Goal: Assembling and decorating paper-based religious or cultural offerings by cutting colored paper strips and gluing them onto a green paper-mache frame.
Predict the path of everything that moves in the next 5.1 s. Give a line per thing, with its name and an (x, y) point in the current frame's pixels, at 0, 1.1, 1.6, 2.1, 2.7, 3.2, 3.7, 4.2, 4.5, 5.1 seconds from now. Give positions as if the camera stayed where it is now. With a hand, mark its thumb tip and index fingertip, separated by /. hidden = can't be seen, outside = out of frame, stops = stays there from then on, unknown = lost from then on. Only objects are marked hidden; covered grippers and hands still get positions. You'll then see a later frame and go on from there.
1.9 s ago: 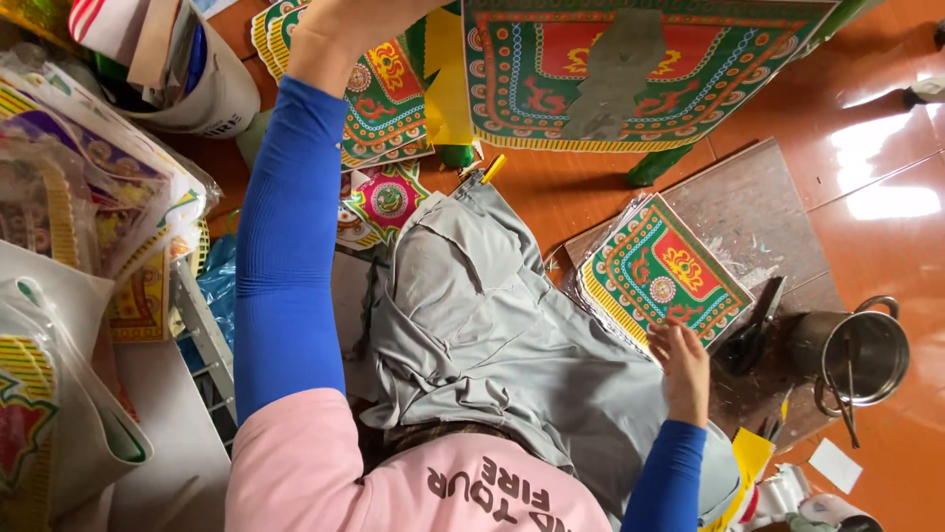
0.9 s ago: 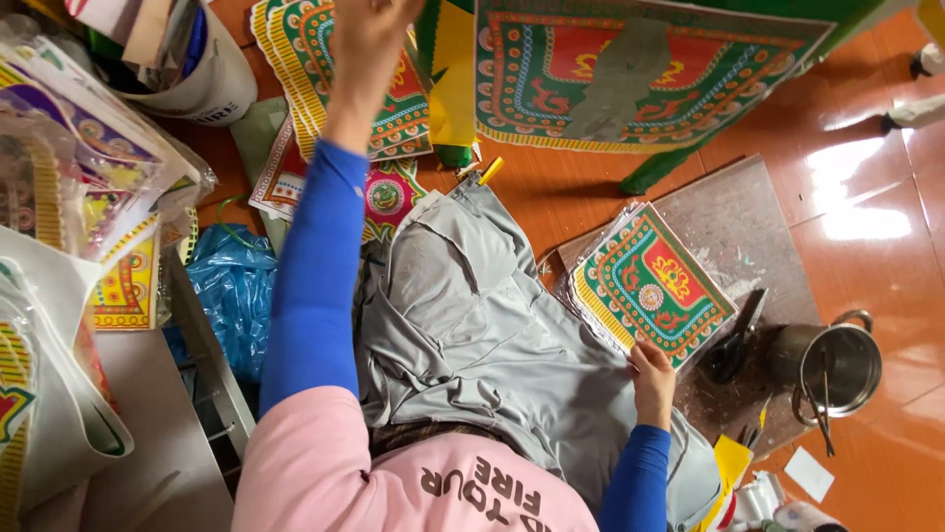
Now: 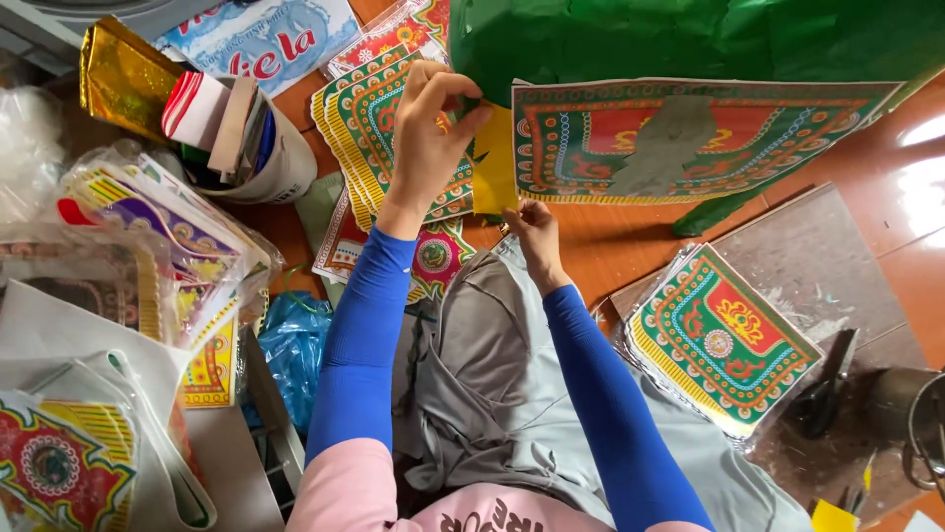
green paper horse with patterned saddle: (687, 89) (686, 92) (695, 92) (701, 99) (706, 98) (681, 72) (671, 75) (673, 107) stops
left hand: (487, 111)/(471, 94) (485, 104)/(482, 100) (480, 93)/(476, 91) (491, 87)/(484, 85) (500, 83)/(485, 73) (511, 95)/(484, 11) (518, 80)/outside (447, 74)/(410, 31) (448, 222)/(446, 216) (381, 249)/(383, 252)
right hand: (508, 209)/(513, 207) (517, 209)/(516, 207) (526, 207)/(526, 205) (528, 200)/(530, 196) (527, 194)/(533, 191) (533, 216)/(533, 207) (546, 189)/(545, 189) (551, 209)/(557, 204) (584, 311)/(583, 323) (614, 368)/(619, 347)

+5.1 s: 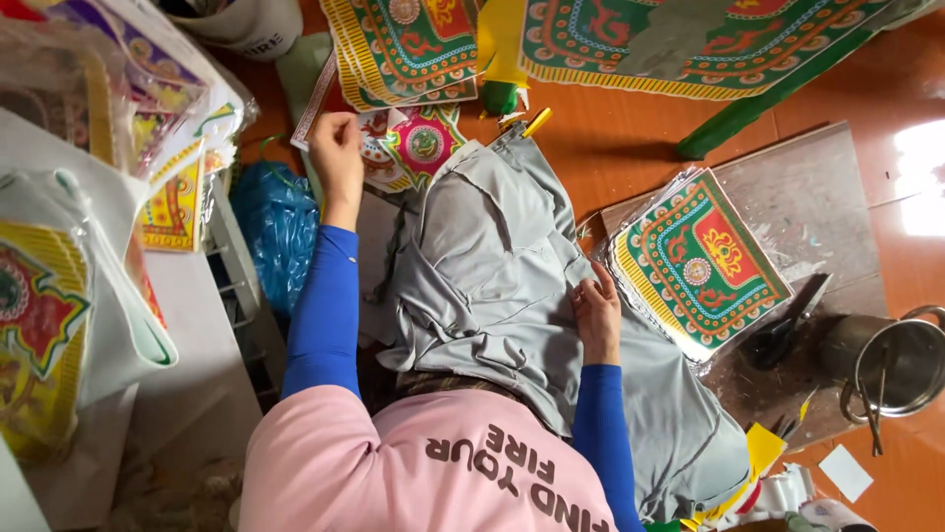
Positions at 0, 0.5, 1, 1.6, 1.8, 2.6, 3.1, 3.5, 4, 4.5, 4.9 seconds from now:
green paper horse with patterned saddle: (687, 22) (687, 22) outside outside outside outside outside outside (732, 255) stops
left hand: (356, 117)/(358, 121) outside outside outside outside (489, 111)/(537, 49) (517, 55)/(520, 48) (522, 69)/(526, 53) (486, 114)/(488, 105) (507, 135)/(502, 140) (551, 237)/(547, 240)
right hand: (587, 280)/(595, 261) (583, 279)/(577, 267) (600, 219)/(595, 207) (767, 21)/outside (809, 67)/(801, 63) (734, 139)/(741, 102) (768, 105)/(770, 95) (774, 120)/(781, 93) (696, 219)/(699, 202) (648, 268)/(655, 254) (772, 408)/(782, 401)

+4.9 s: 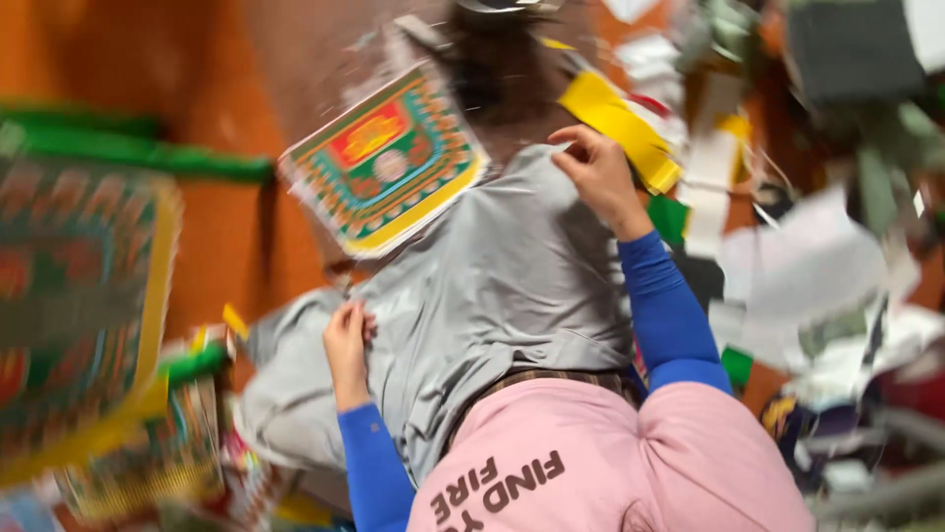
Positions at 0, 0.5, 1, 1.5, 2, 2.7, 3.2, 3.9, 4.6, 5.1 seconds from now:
long green paper strip with white back: hidden hidden hidden hidden (704, 293) (691, 296) (573, 240) (382, 296) (334, 284) (441, 331)
small green paper scrap: (667, 219) (667, 219) (667, 219) (664, 215) (671, 179) stops
folded dark green paper piece: (735, 366) (735, 366) (735, 366) (735, 366) (735, 366) (695, 334) (599, 205) (695, 253) (748, 280) (741, 314)
left hand: (359, 306)/(365, 306) (359, 345)/(363, 340) (351, 349)/(355, 344) (347, 356)/(349, 350) (332, 359)/(335, 354) (324, 370)/(326, 365) (437, 318)/(413, 269) (360, 282)/(388, 276) (325, 271)/(360, 246) (451, 296)/(467, 295)
right hand: (554, 157)/(552, 144) (711, 167)/(702, 170) (704, 188)/(697, 184) (652, 217)/(660, 212) (714, 214)/(720, 205) (683, 292)/(702, 284) (577, 237)/(566, 210) (424, 254)/(422, 245) (789, 246)/(790, 240) (476, 284)/(441, 245)

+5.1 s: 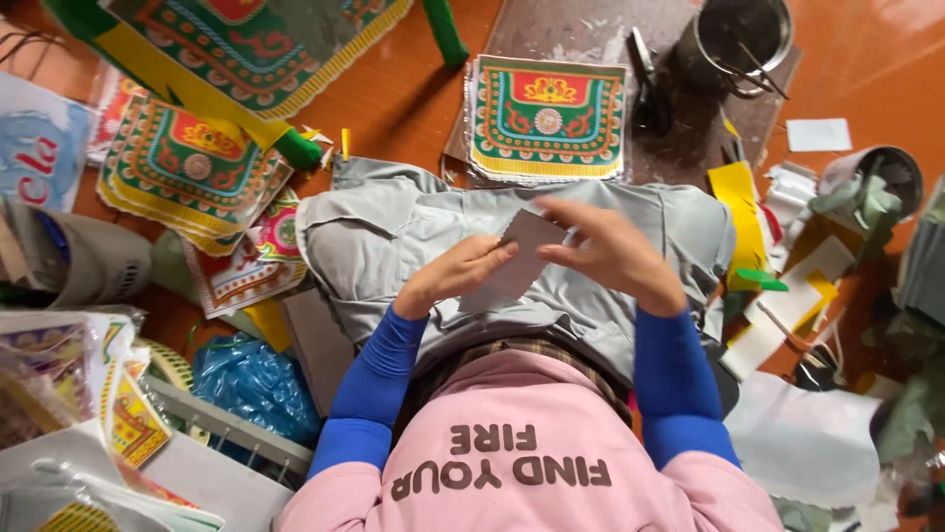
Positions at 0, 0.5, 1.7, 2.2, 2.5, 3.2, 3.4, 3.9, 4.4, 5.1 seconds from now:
long green paper strip with white back: (512, 259) (489, 212) (473, 284) (482, 264) (485, 262) (491, 266) (493, 271) (488, 261) (539, 200) (553, 188)
folded dark green paper piece: (728, 426) (707, 451) stops
left hand: (513, 249)/(521, 259) (419, 230)/(423, 225) (496, 284)/(501, 300) (486, 248)/(490, 263) (480, 241)/(489, 260) (480, 234)/(492, 258) (484, 239)/(498, 263) (485, 228)/(497, 254) (504, 229)/(517, 245) (503, 226)/(514, 246)
right hand: (549, 246)/(540, 197) (582, 203)/(572, 194) (554, 263)/(533, 266) (484, 240)/(481, 236) (479, 226)/(479, 233) (489, 225)/(488, 240) (487, 227)/(477, 230) (563, 179)/(538, 190) (510, 209)/(505, 220) (502, 208)/(502, 214)

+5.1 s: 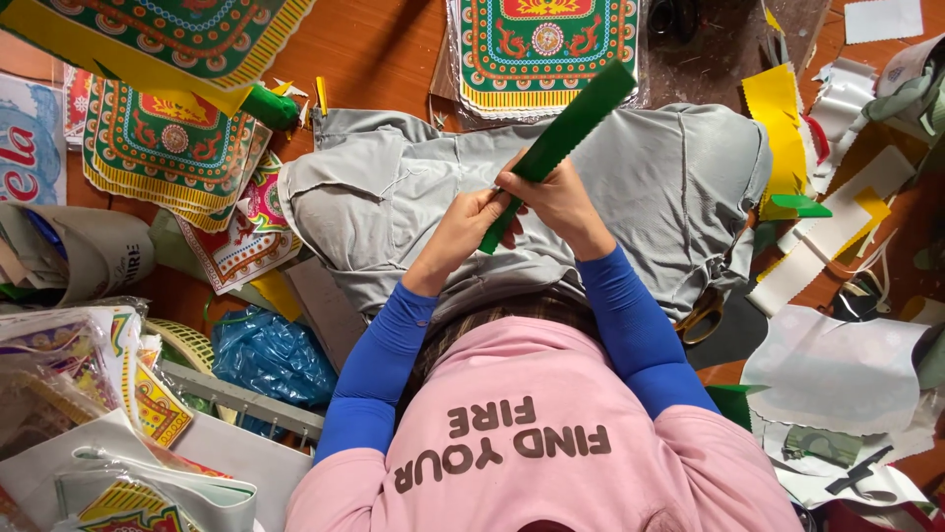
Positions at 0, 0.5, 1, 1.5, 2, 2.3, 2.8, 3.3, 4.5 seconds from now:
long green paper strip with white back: (552, 152) (540, 145) (498, 171) (391, 109) (440, 143) (452, 179) (454, 185) (482, 187) (329, 72)
red-handled scissors: (817, 136) (817, 136) hidden hidden hidden (810, 87) (825, 61) (707, 157) (466, 269)
left hand: (506, 194)/(520, 213) (451, 211)/(460, 197) (443, 208)/(451, 222) (376, 190)/(406, 124) (455, 144)/(461, 128) (464, 170)/(473, 165) (467, 179)/(476, 177) (502, 193)/(515, 199) (308, 68)/(324, 31)
right hand: (502, 176)/(503, 181) (492, 167)/(496, 168) (514, 135)/(517, 137) (512, 177)/(510, 164) (831, 73)/(815, 72) (845, 110)/(848, 107) (881, 64)/(900, 60) (763, 173)/(771, 149) (513, 267)/(472, 284)

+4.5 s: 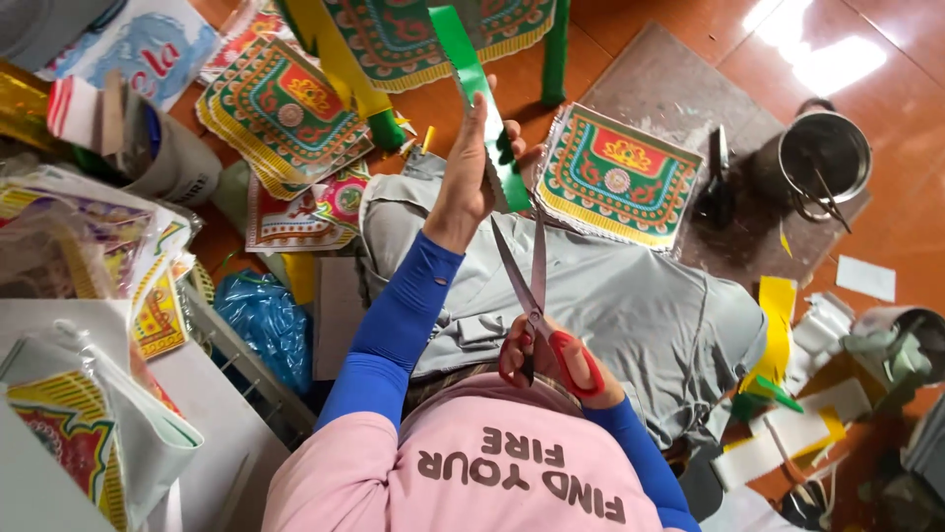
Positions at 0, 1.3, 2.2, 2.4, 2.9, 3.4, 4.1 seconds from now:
long green paper strip with white back: (481, 108) (513, 151) (522, 217) (525, 233) (539, 270) (530, 249) (543, 252)
red-handled scissors: (536, 318) (530, 293) (534, 292) (539, 289) (564, 278) (577, 275) (636, 182)
left hand: (475, 98)/(491, 77) (512, 154)/(521, 174) (522, 187)/(528, 189) (528, 203)/(534, 199) (554, 249)/(561, 248) (539, 232)/(547, 227) (531, 277)/(546, 274)
right hand: (581, 334)/(517, 334) (545, 299)/(510, 299) (551, 293)/(510, 290) (552, 293)/(511, 283) (573, 285)/(528, 280) (589, 291)/(549, 269) (586, 202)/(608, 178)

